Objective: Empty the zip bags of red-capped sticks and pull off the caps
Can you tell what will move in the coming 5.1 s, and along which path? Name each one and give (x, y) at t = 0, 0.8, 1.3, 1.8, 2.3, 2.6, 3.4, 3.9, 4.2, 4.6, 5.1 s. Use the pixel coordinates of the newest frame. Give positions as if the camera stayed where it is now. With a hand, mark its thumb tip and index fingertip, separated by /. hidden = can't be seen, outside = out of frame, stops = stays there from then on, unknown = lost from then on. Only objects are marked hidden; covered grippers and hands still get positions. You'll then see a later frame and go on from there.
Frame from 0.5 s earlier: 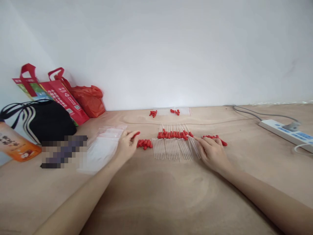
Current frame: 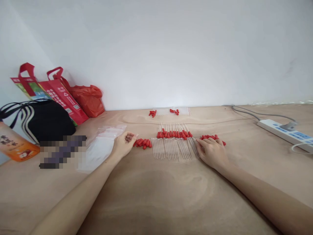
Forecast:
red rubber cap: (159, 135) (162, 139) (165, 142) (171, 156) (172, 159) (173, 160) (136, 132) (132, 138) hidden hidden hidden
clear dropper stick: hidden hidden (178, 138) (179, 158) (179, 159) (179, 160) (196, 135) (196, 140) hidden hidden hidden
red rubber cap: hidden hidden hidden (159, 135) (159, 135) (159, 135) (159, 135) (159, 135) (159, 135) (159, 133) (150, 140)
left hand: (138, 136)/(135, 138) (166, 130)/(163, 131) (163, 143)/(163, 144) (170, 158)/(169, 157) (172, 159)/(172, 160) (170, 159)/(171, 163) (138, 135)/(139, 131) (138, 137)/(135, 140) (140, 134)/(138, 135) (164, 135)/(157, 136) (156, 137)/(155, 139)
right hand: (199, 143)/(197, 143) (197, 143)/(197, 146) (195, 147)/(193, 137) (182, 160)/(178, 155) (183, 160)/(181, 158) (184, 161)/(183, 160) (202, 141)/(199, 137) (199, 144)/(197, 143) (197, 144)/(197, 146) (203, 139)/(203, 143) (201, 141)/(199, 137)

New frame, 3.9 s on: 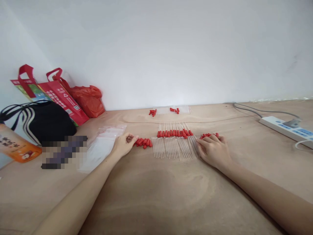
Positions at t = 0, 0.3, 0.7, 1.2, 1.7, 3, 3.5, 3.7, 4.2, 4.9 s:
red rubber cap: (159, 134) (159, 134) (159, 132) (149, 140) (168, 156) (153, 152) (130, 135) (130, 137) hidden hidden
clear dropper stick: hidden hidden hidden (163, 130) (179, 157) (190, 149) (195, 136) (197, 140) hidden hidden
red rubber cap: hidden hidden hidden hidden (159, 134) (159, 134) (159, 134) (159, 134) (159, 134) (155, 125)
left hand: (138, 137)/(135, 139) (140, 133)/(138, 135) (164, 135)/(158, 136) (156, 136)/(155, 138) (165, 156)/(165, 156) (154, 152)/(156, 153) (132, 137)/(130, 133) (134, 139)/(132, 138) (145, 136)/(144, 137) (158, 126)/(156, 128)
right hand: (200, 143)/(197, 142) (198, 143)/(198, 145) (204, 137)/(203, 141) (202, 139)/(199, 135) (181, 162)/(178, 155) (193, 150)/(192, 152) (201, 141)/(199, 140) (200, 141)/(198, 142) (191, 149)/(192, 145) (194, 145)/(194, 142)

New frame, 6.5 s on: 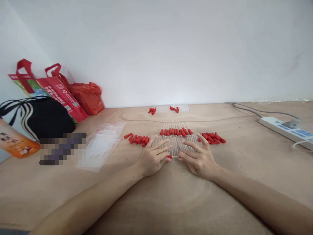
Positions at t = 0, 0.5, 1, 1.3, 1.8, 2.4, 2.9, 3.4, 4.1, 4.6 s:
red rubber cap: (169, 157) (166, 158) (129, 131) (127, 136) hidden hidden hidden hidden hidden hidden
clear dropper stick: (176, 157) (178, 156) (195, 133) (197, 137) hidden hidden hidden hidden hidden hidden
red rubber cap: (161, 132) (161, 132) (161, 132) (161, 132) (161, 132) (162, 131) (164, 142) (171, 152) (170, 157) (141, 130)
clear dropper stick: hidden hidden hidden hidden hidden hidden (175, 141) (178, 152) (177, 157) (194, 136)
left hand: (172, 159)/(171, 157) (166, 157)/(167, 158) (129, 133)/(129, 129) (133, 134)/(131, 134) (160, 131)/(156, 132) (161, 128)/(158, 133) (161, 142)/(159, 143) (170, 152)/(171, 148) (169, 156)/(168, 157) (140, 133)/(144, 130)
right hand: (181, 157)/(179, 157) (187, 155)/(184, 156) (200, 138)/(195, 134) (199, 139)/(196, 139) (191, 147)/(193, 144) (195, 146)/(191, 146) (191, 147)/(189, 135) (182, 153)/(179, 152) (184, 156)/(182, 157) (201, 140)/(197, 138)

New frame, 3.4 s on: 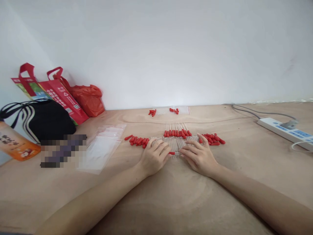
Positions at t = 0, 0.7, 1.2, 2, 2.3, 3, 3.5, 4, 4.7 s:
red rubber cap: (172, 153) (171, 158) (141, 132) (127, 135) hidden hidden hidden hidden hidden
clear dropper stick: (179, 153) (178, 158) (194, 137) hidden hidden hidden hidden hidden hidden
red rubber cap: (165, 134) (165, 134) (165, 134) (165, 134) (165, 134) (159, 127) (170, 155) (171, 155) (172, 160)
clear dropper stick: hidden hidden hidden hidden hidden (162, 120) (178, 155) (177, 155) (179, 160)
left hand: (171, 154)/(171, 150) (170, 157)/(169, 159) (140, 135)/(144, 132) (131, 132)/(130, 134) (160, 135)/(156, 137) (158, 129)/(157, 132) (167, 155)/(165, 155) (171, 156)/(172, 155) (170, 159)/(172, 161)
right hand: (183, 155)/(180, 153) (184, 158)/(182, 158) (201, 141)/(197, 139) (195, 147)/(194, 146) (196, 145)/(194, 145) (194, 157)/(190, 143) (181, 159)/(178, 151) (182, 156)/(180, 155) (183, 160)/(183, 160)

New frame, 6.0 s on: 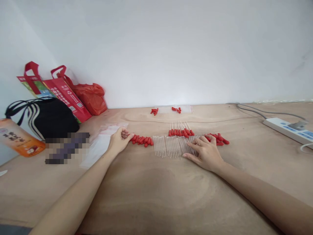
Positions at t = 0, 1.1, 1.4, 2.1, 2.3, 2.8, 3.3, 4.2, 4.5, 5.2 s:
red rubber cap: (170, 133) (170, 131) (162, 125) (174, 156) (174, 156) (176, 158) (160, 143) hidden hidden hidden
clear dropper stick: hidden hidden (163, 118) (183, 156) (183, 156) (182, 159) (195, 147) hidden hidden hidden
red rubber cap: hidden hidden (173, 132) (173, 132) (173, 132) (173, 132) (173, 132) (173, 132) (173, 132) (175, 126)
left hand: (133, 134)/(128, 133) (173, 134)/(167, 136) (162, 129)/(160, 132) (170, 157)/(170, 156) (172, 158)/(171, 155) (174, 159)/(174, 159) (157, 144)/(160, 141) (147, 134)/(147, 134) (176, 137)/(174, 133) (174, 130)/(174, 130)
right hand: (185, 154)/(187, 146) (195, 145)/(193, 143) (195, 145)/(193, 141) (185, 155)/(181, 151) (185, 155)/(179, 153) (185, 158)/(183, 158) (198, 147)/(193, 142) (194, 147)/(195, 142) (192, 148)/(196, 145) (196, 144)/(196, 139)

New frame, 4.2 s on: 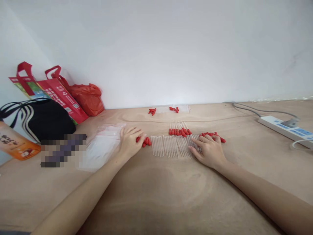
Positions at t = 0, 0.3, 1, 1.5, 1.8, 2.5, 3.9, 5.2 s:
red rubber cap: (170, 132) (170, 132) (172, 125) (173, 153) (174, 152) (171, 157) (128, 134) hidden
clear dropper stick: hidden hidden (177, 120) (181, 153) (181, 152) (178, 157) hidden hidden
red-capped clear stick: hidden hidden hidden (170, 130) (170, 130) (170, 130) (170, 130) (170, 147)
left hand: (145, 134)/(145, 134) (173, 137)/(171, 133) (171, 129)/(172, 130) (168, 154)/(169, 158) (170, 156)/(173, 152) (168, 156)/(173, 155) (132, 131)/(131, 131) (161, 150)/(161, 150)
right hand: (191, 146)/(192, 141) (189, 147)/(193, 144) (193, 143)/(193, 138) (183, 154)/(179, 149) (183, 152)/(182, 152) (185, 157)/(184, 159) (183, 152)/(186, 144) (184, 153)/(182, 141)

